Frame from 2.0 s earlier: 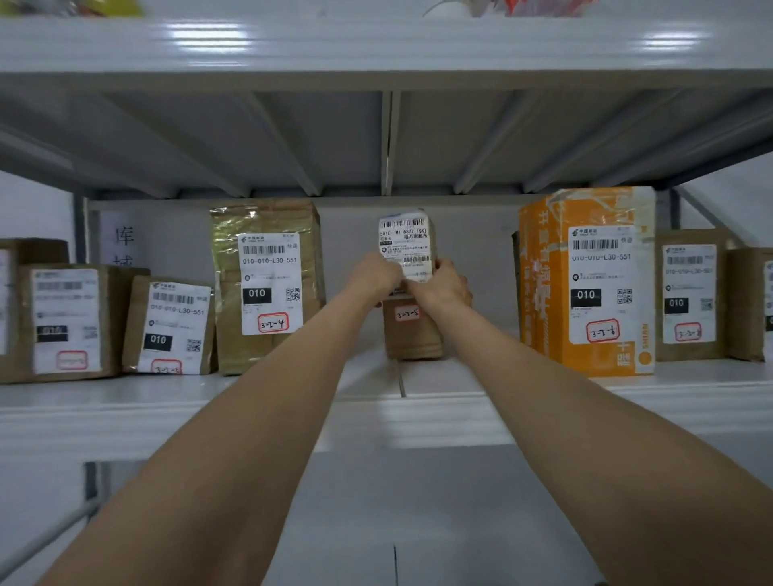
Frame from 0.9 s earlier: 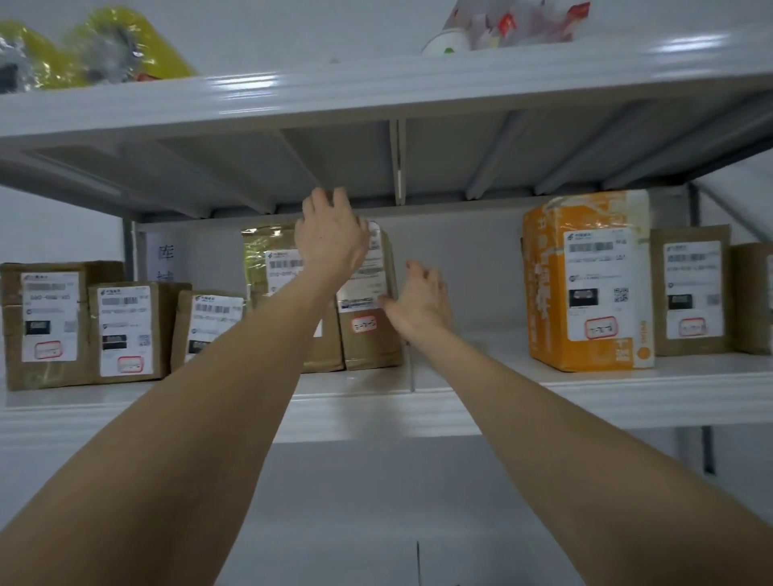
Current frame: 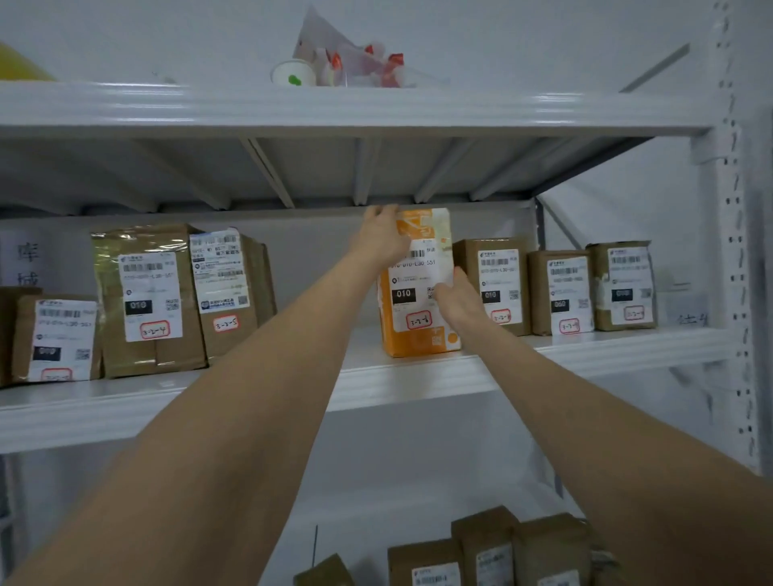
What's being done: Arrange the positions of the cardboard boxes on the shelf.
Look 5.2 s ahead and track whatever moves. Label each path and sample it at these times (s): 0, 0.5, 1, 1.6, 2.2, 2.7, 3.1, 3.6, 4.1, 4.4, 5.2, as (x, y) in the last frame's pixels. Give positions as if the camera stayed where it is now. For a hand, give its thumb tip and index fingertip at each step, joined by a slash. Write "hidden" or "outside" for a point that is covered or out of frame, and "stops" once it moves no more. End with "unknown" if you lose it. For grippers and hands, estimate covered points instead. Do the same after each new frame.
orange and white box: (417, 284) (334, 290) (302, 295) stops
tall taped brown box labeled 060: hidden (413, 283) (413, 283) (418, 286) (366, 291) (360, 291) stops
medium brown box labeled 010: (495, 285) (495, 285) (495, 285) (495, 285) (495, 285) (495, 285) (495, 285) (495, 285) (495, 290) (451, 292) (416, 288)
short brown box labeled 060: (563, 292) (563, 292) (563, 292) (563, 292) (563, 292) (563, 292) (563, 292) (563, 292) (550, 295) (506, 298) (490, 300)
left hand: (401, 234)/(393, 202) (319, 239)/(313, 211) (324, 248)/(296, 211) (332, 237)/(320, 218) (330, 243)/(319, 215) (311, 238)/(311, 215) (355, 229)/(352, 203) (490, 259)/(489, 219) (498, 274)/(495, 228) (456, 271)/(451, 234) (507, 263)/(503, 230)
right hand: (439, 286)/(440, 274) (353, 289)/(359, 278) (347, 278)/(360, 253) (385, 255)/(401, 230) (332, 251)/(354, 227) (348, 261)/(353, 220) (381, 252)/(391, 208) (512, 260)/(526, 212) (531, 294)/(524, 247) (484, 293)/(481, 255) (543, 254)/(560, 206)

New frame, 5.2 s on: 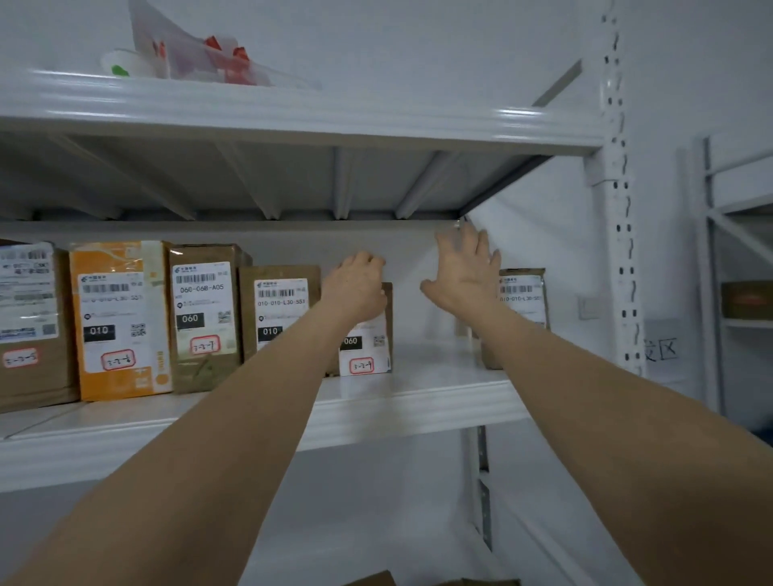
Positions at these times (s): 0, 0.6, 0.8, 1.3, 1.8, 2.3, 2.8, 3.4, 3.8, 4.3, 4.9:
worn taped brown box labeled 010: (519, 308) (462, 322) (414, 324) (414, 323) (413, 322) (418, 323) (418, 323) (418, 323) hidden hidden hidden
left hand: (381, 290)/(381, 252) (383, 307)/(380, 277) (374, 306)/(379, 274) (367, 310)/(373, 269) (359, 318)/(365, 271) (346, 324)/(345, 281) (264, 383)/(260, 343) outside outside outside outside
right hand: (424, 280)/(443, 227) (430, 305)/(460, 274) (386, 303)/(409, 275) (393, 314)/(421, 272) (393, 324)/(422, 273) (383, 320)/(407, 275) (305, 369)/(324, 325) outside outside outside outside

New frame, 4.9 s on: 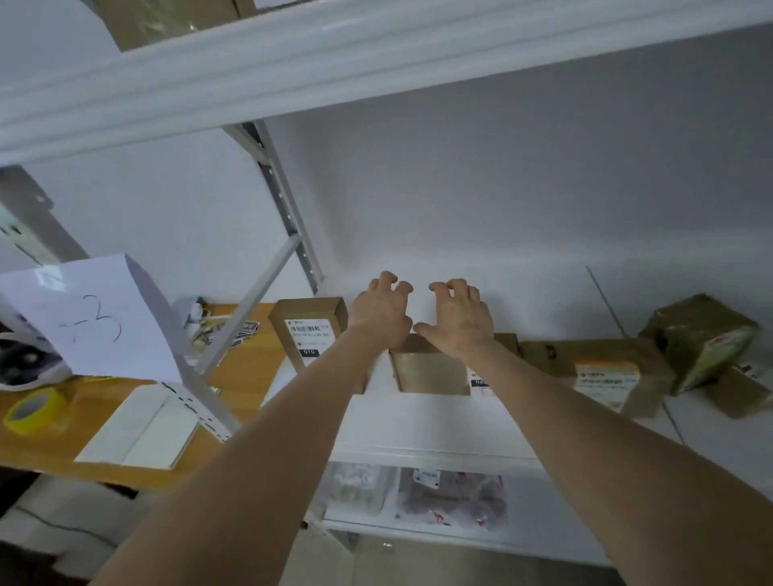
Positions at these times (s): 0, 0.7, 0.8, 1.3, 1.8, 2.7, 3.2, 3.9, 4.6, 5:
long plain brown box with end label: (449, 367) (450, 364) (444, 364) (398, 370) stops
tape-wrapped box with orange-edged label: (594, 377) (594, 377) (594, 377) (594, 377) (594, 377) (586, 378) (527, 372) (525, 369) (506, 373) (491, 373)
left hand: (404, 313)/(407, 279) (325, 327)/(346, 293) (316, 316)/(343, 295) (309, 324)/(338, 294) (361, 340)/(385, 309) (430, 360)/(449, 334) (443, 354)/(456, 312) (514, 380)/(528, 347) (503, 361)/(510, 339) (618, 367)/(617, 327)
right hand: (415, 321)/(433, 281) (430, 366)/(426, 326) (427, 368)/(419, 334) (384, 374)/(383, 331) (425, 364)/(424, 320) (553, 396)/(549, 341) (546, 362)/(544, 315) (568, 393)/(573, 347) (554, 395)/(565, 344) (669, 378)/(665, 331)

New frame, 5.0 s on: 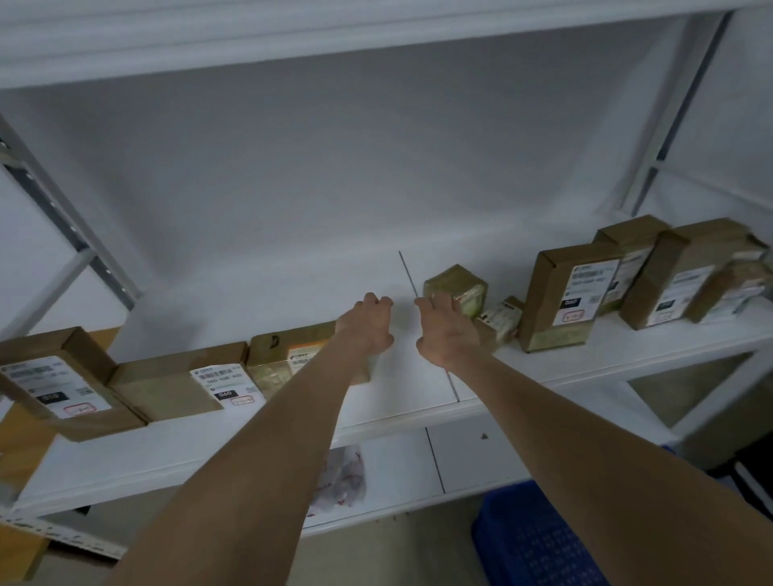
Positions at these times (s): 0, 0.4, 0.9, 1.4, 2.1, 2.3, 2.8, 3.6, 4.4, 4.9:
small box with yellowish taped label: (457, 294) (453, 304) (424, 303) (429, 305) (425, 298) (425, 298) (425, 298) (459, 324) (449, 318) (449, 315)
tiny brown box with white label: (500, 321) (500, 321) (500, 321) (501, 323) (449, 341) (432, 345) (413, 350) (401, 348) (391, 348) (388, 347)
left hand: (386, 333)/(387, 300) (444, 311)/(435, 295) (408, 299)/(412, 298) (428, 310)/(425, 290) (430, 335)/(420, 321) (414, 356)/(412, 337) (401, 344)/(401, 329) stops
right hand: (423, 334)/(420, 297) (478, 295)/(484, 272) (450, 288)/(444, 295) (474, 311)/(469, 303) (468, 339)/(464, 318) (455, 341)/(449, 334) (422, 296)/(429, 260) (434, 326)/(450, 293) (442, 320)/(435, 295) (446, 340)/(432, 298)

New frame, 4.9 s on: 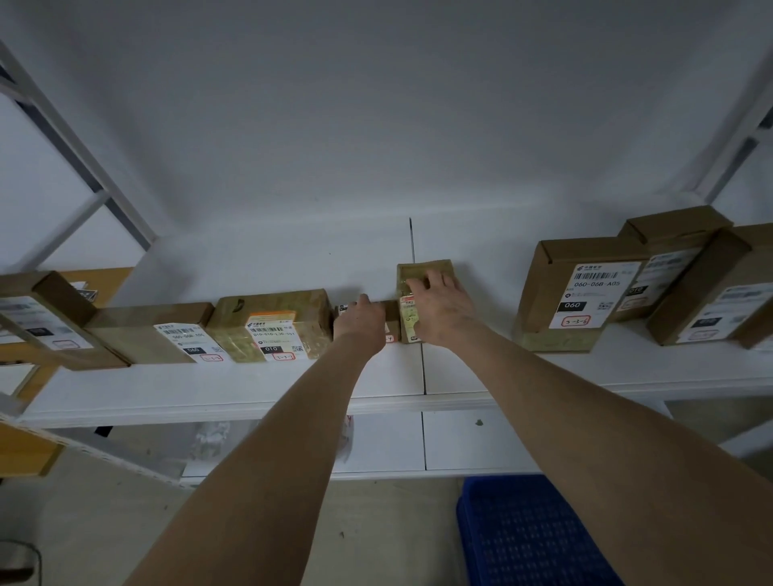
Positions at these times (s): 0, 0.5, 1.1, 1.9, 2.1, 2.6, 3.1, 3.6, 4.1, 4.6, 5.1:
flat brown box labeled 060: (580, 295) (580, 295) (573, 299) (493, 284) (496, 282) (489, 275) stops
flat brown box labeled 010: (668, 260) (668, 260) (668, 260) (668, 260) (668, 260) (668, 260) (670, 270) (628, 278) (610, 279) (591, 279) (589, 277)
wide flat brown box labeled 010: (719, 288) (719, 288) (719, 288) (719, 288) (719, 288) (719, 288) (717, 288) (705, 283) (684, 279) (668, 275) (662, 274)
left hand: (370, 327)/(373, 308) (466, 280)/(469, 244) (486, 235)/(500, 215) (470, 235)/(473, 222) (478, 248)/(477, 217) (648, 244)/(660, 193) (650, 247)/(668, 210) (615, 243)/(626, 217) (591, 246)/(612, 213) (574, 252)/(606, 213) (589, 255)/(625, 209)
right hand: (418, 328)/(412, 279) (504, 292)/(499, 224) (586, 279)/(572, 220) (502, 261)/(494, 213) (521, 267)/(517, 203) (704, 247)/(732, 172) (765, 267)/(748, 220) (747, 263)/(734, 215) (706, 261)/(705, 212) (691, 262)/(672, 208) (673, 255)/(665, 203)

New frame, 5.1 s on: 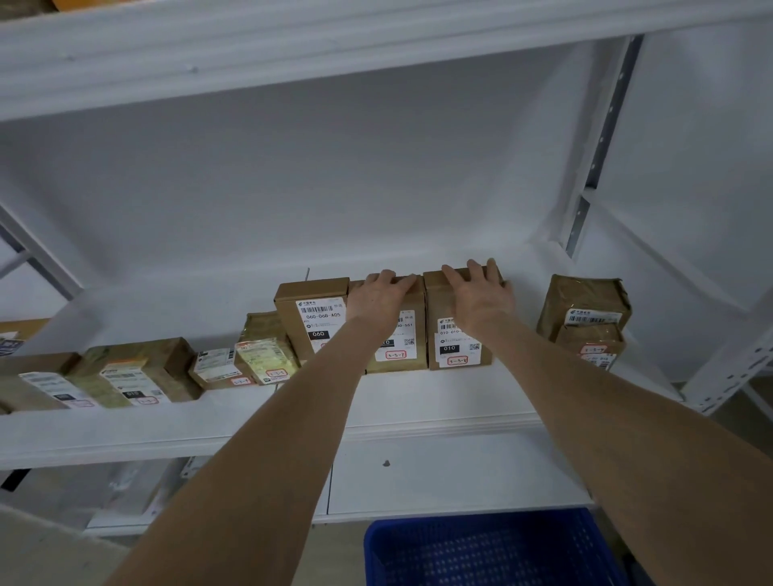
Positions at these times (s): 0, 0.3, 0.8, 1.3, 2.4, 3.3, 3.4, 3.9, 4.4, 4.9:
small brown box with barcode label: (591, 346) (591, 346) (584, 352) (578, 359) (540, 358) (518, 329) (520, 328) stops
brown box with crumpled top edges: (586, 303) (586, 303) (586, 303) (586, 303) (598, 313) (574, 318) stops
left hand: (379, 305)/(410, 267) (383, 303)/(410, 265) (452, 315)/(466, 274) (514, 350)/(526, 316) (536, 356)/(539, 311) (520, 318)/(520, 293) (523, 320)/(522, 292) (524, 338)/(523, 305) (497, 368)/(492, 334) (362, 417)/(363, 376)
right hand: (455, 304)/(448, 260) (460, 312)/(449, 260) (492, 327)/(495, 265) (596, 349)/(586, 300) (595, 332)/(590, 293) (573, 331)/(557, 287) (571, 320)/(559, 286) (562, 342)/(552, 290) (548, 345)/(530, 289) (439, 390)/(410, 337)

